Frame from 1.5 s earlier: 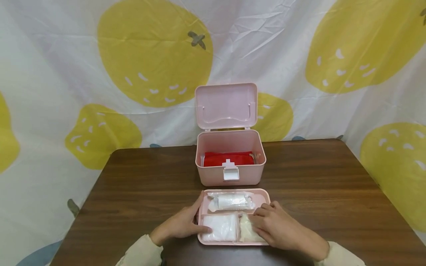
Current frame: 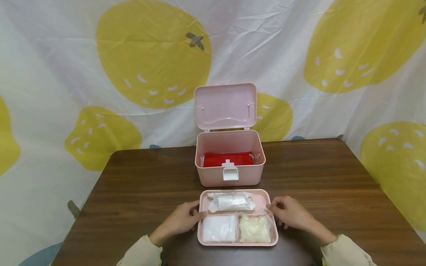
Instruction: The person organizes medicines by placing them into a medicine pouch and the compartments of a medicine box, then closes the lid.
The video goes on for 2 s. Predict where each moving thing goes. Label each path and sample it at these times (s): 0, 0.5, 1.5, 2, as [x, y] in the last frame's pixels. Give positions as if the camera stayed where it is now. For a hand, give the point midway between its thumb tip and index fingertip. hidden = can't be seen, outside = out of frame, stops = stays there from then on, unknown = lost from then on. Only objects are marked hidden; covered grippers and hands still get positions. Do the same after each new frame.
pink compartment tray: [237, 216] [238, 217] [238, 208] [239, 201]
packet of cream latex gloves: [255, 228] [256, 229] [259, 220] [262, 214]
left hand: [209, 203] [209, 201] [203, 192] [200, 189]
right hand: [268, 206] [268, 206] [272, 191] [276, 184]

